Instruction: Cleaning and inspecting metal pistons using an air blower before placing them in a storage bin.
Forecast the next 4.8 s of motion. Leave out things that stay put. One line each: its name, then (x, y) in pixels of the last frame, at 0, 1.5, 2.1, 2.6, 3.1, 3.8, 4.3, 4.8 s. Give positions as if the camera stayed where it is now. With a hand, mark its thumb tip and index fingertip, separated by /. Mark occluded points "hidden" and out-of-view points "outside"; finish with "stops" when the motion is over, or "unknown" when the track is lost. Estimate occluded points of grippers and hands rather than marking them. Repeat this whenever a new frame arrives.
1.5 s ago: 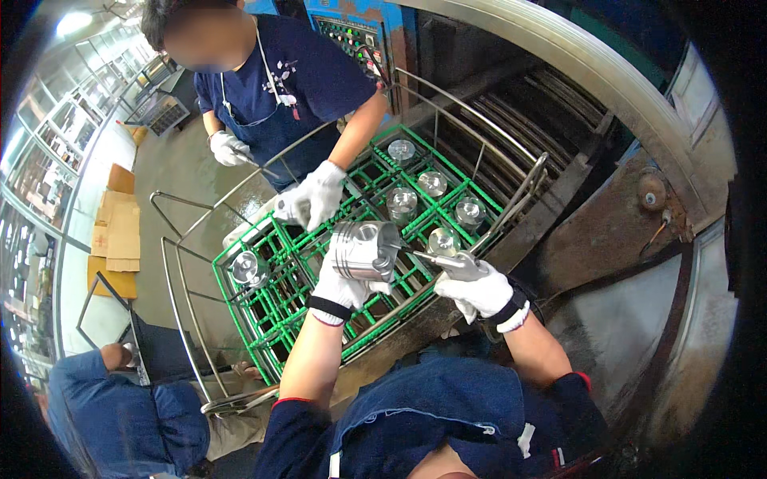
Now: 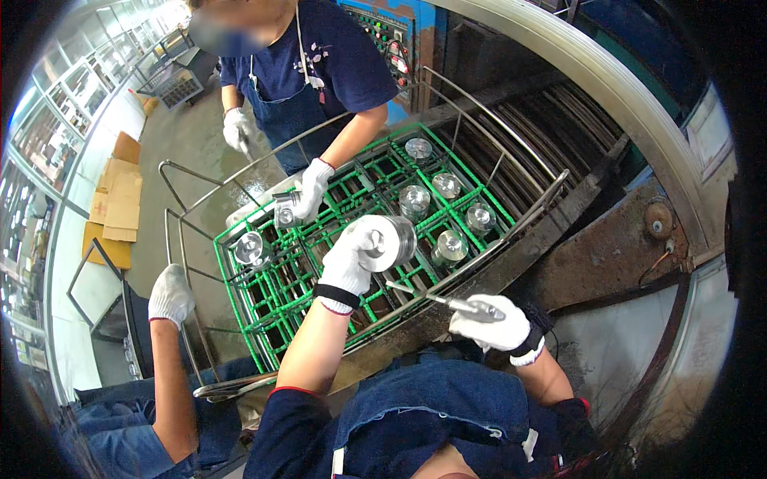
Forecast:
metal air blow gun: (475, 310) (433, 319) (508, 309) (525, 299) (532, 312) (504, 280) (507, 291) (516, 310)
silver metal piston: (386, 242) (344, 261) hidden hidden (277, 280) hidden hidden hidden
silver metal piston: (451, 247) (451, 247) (451, 247) (446, 250) (447, 248) (385, 235) (400, 246) (401, 254)
left hand: (371, 234)/(381, 219) (343, 249)/(336, 240) (374, 229)/(364, 224) (447, 250)/(438, 240) (447, 243)/(437, 230) (369, 237)/(359, 215) (388, 246)/(373, 222) (390, 248)/(369, 210)
right hand: (462, 316)/(462, 313) (424, 333)/(431, 326) (498, 327)/(490, 314) (517, 309)/(518, 308) (517, 324)/(518, 324) (481, 308)/(480, 306) (486, 310)/(485, 311) (493, 326)/(492, 325)

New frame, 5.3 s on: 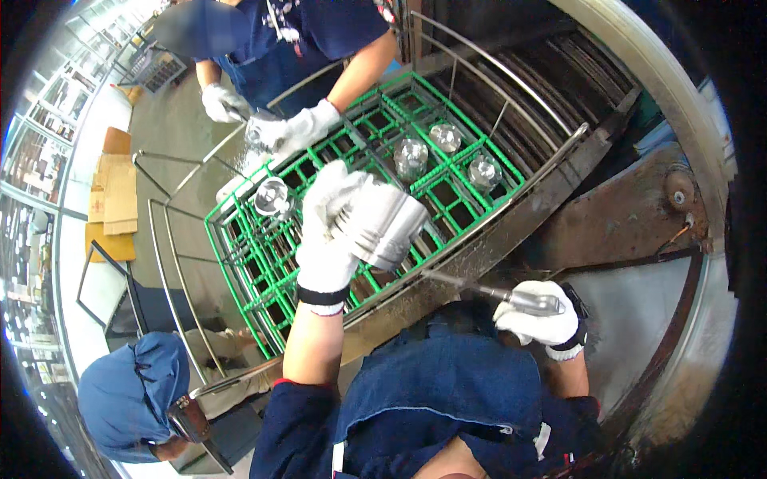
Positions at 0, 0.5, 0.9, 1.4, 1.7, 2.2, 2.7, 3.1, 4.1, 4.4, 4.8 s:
metal air blow gun: (531, 302) (533, 298) (521, 270) (490, 253) (467, 246) (504, 254) (491, 264) (478, 278) (465, 297) (485, 294) (535, 231)
silver metal piston: (383, 225) (348, 219) (352, 206) (369, 212) (384, 222) (379, 200) (367, 202) (378, 207) (382, 224) (348, 230) (323, 242)
left hand: (358, 207)/(334, 171) (322, 215)/(286, 172) (328, 195)/(335, 172) (395, 229)/(395, 208) (379, 198)/(400, 202) (358, 196)/(378, 188) (356, 196)/(366, 185) (363, 199)/(365, 190) (366, 214)/(359, 192) (332, 227)/(333, 214) (304, 224)/(290, 219)
right hand: (506, 310)/(508, 307) (503, 319)/(507, 312) (494, 302)/(494, 291) (469, 278)/(464, 256) (450, 269)/(447, 249) (481, 280)/(482, 277) (466, 290)/(469, 284) (458, 289)/(464, 285) (450, 308)/(455, 301) (469, 316)/(471, 307) (522, 241)/(524, 223)

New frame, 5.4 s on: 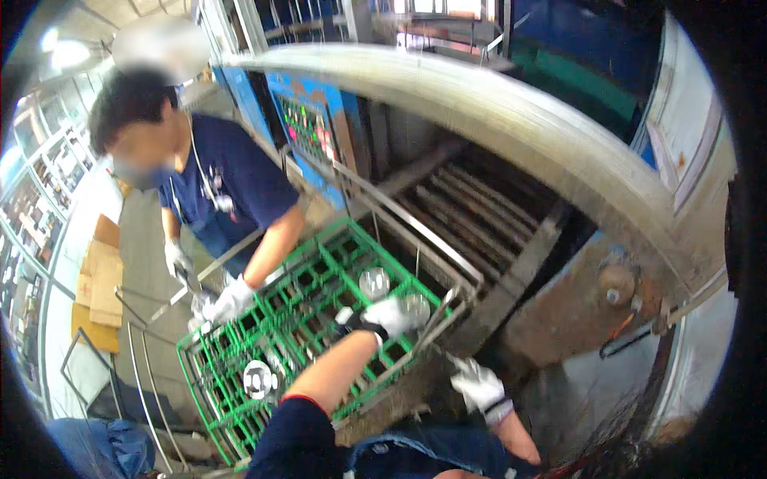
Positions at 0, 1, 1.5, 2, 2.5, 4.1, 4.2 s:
metal air blow gun: (465, 369) (472, 403) (406, 406) (388, 411) (374, 387) (407, 405) (406, 406)
silver metal piston: (413, 311) (397, 318) (308, 367) (247, 350) (296, 370) (302, 371) (303, 372)
left hand: (409, 312)/(393, 309) (396, 313)/(388, 299) (303, 350)/(295, 335) (263, 339)/(259, 328) (285, 344)/(295, 341) (294, 355)/(285, 336) (295, 355)/(284, 336)
right hand: (451, 384)/(450, 362) (457, 417)/(457, 408) (391, 420)/(399, 418) (372, 429)/(375, 426) (358, 408)/(361, 401) (381, 428)/(386, 425) (384, 419)/(389, 417)

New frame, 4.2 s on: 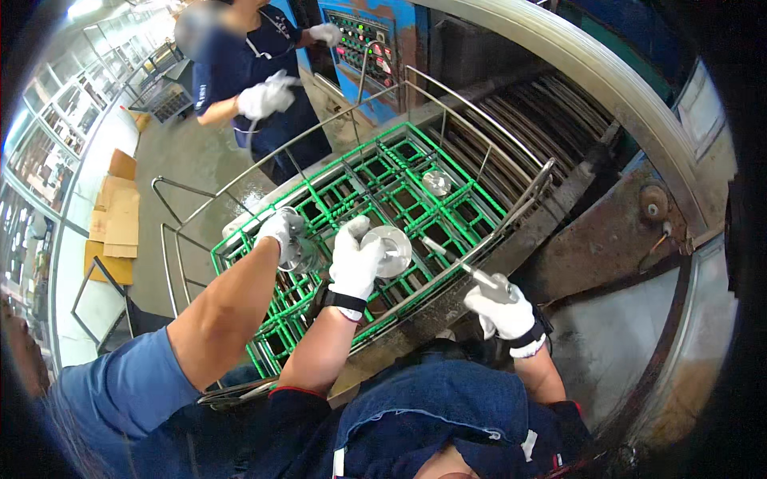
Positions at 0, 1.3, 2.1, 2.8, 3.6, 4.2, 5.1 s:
metal air blow gun: (491, 286) (475, 294) (355, 272) (455, 266) (550, 326) (532, 277) (503, 270)
silver metal piston: (386, 251) (294, 274) (303, 289) (303, 289) (303, 289) (303, 289) hidden
silver metal piston: (436, 183) (436, 183) (436, 183) (436, 183) (428, 196) (424, 192) (390, 252)
left hand: (370, 239)/(358, 220) (322, 273)/(323, 268) (341, 331)/(326, 336) (366, 279)/(353, 275) (431, 190)/(420, 188) (410, 184)/(401, 175) (375, 256)/(354, 222)
right hand: (471, 300)/(471, 301) (462, 314)/(457, 300) (357, 291)/(360, 276) (448, 280)/(460, 272) (541, 337)/(545, 334) (517, 291)/(515, 286) (481, 296)/(479, 296)

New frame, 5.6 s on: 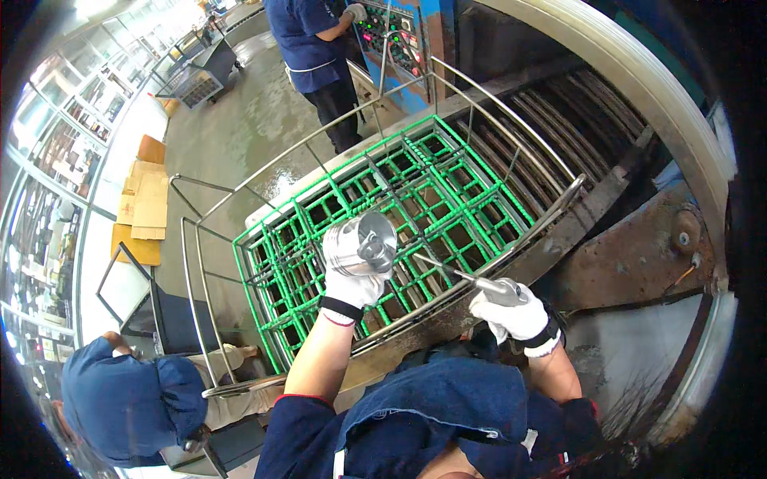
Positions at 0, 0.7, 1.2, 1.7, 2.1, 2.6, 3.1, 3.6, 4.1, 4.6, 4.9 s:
metal air blow gun: (499, 290) (498, 279) (491, 291) (482, 304) (499, 327) (526, 351) (546, 335) (569, 342) (572, 348) (666, 320) (689, 284)
silver metal piston: (362, 244) (381, 239) (393, 243) (392, 247) (393, 244) (388, 279) (397, 291) (439, 309) (450, 312) (454, 310) (456, 328)
left hand: (389, 246)/(372, 223) (369, 241)/(382, 227) (381, 245)/(395, 231) (382, 246)/(366, 233) (381, 258)/(353, 225) (373, 291)/(341, 260) (363, 285)/(380, 267) (424, 311)/(429, 277) (447, 302)/(451, 279) (439, 312)/(450, 285) (438, 331)/(445, 303)
right hand: (477, 313)/(473, 305) (479, 303)/(480, 303) (467, 315)/(468, 309) (464, 324)/(468, 319) (475, 348)/(478, 345) (490, 372)/(488, 366) (520, 363)/(513, 340) (547, 371)/(538, 361) (555, 372)/(549, 361) (649, 323)/(658, 308) (675, 274)/(694, 267)

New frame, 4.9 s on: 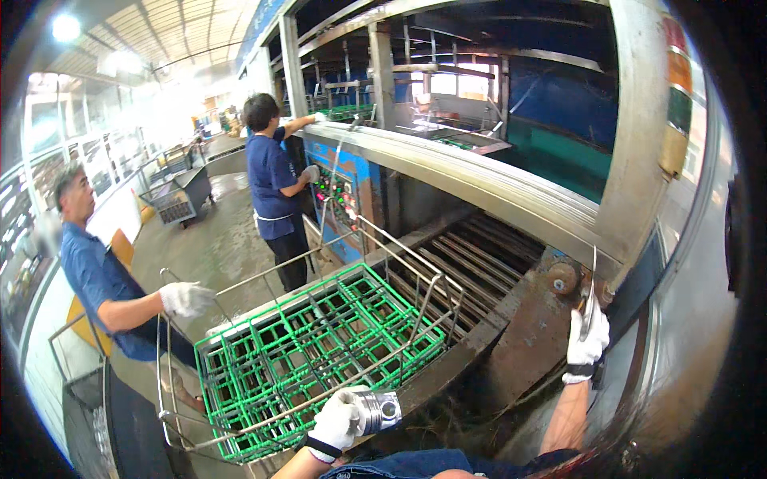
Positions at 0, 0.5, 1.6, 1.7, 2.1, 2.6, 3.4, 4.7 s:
metal air blow gun: (588, 314) (566, 345) hidden hidden hidden hidden hidden hidden
silver metal piston: (376, 412) (349, 445) outside outside outside (103, 477) outside hidden
left hand: (358, 409)/(364, 391) (331, 448)/(334, 427) unknown
right hand: (575, 316)/(593, 300) (455, 407)/(454, 404) outside outside outside unknown

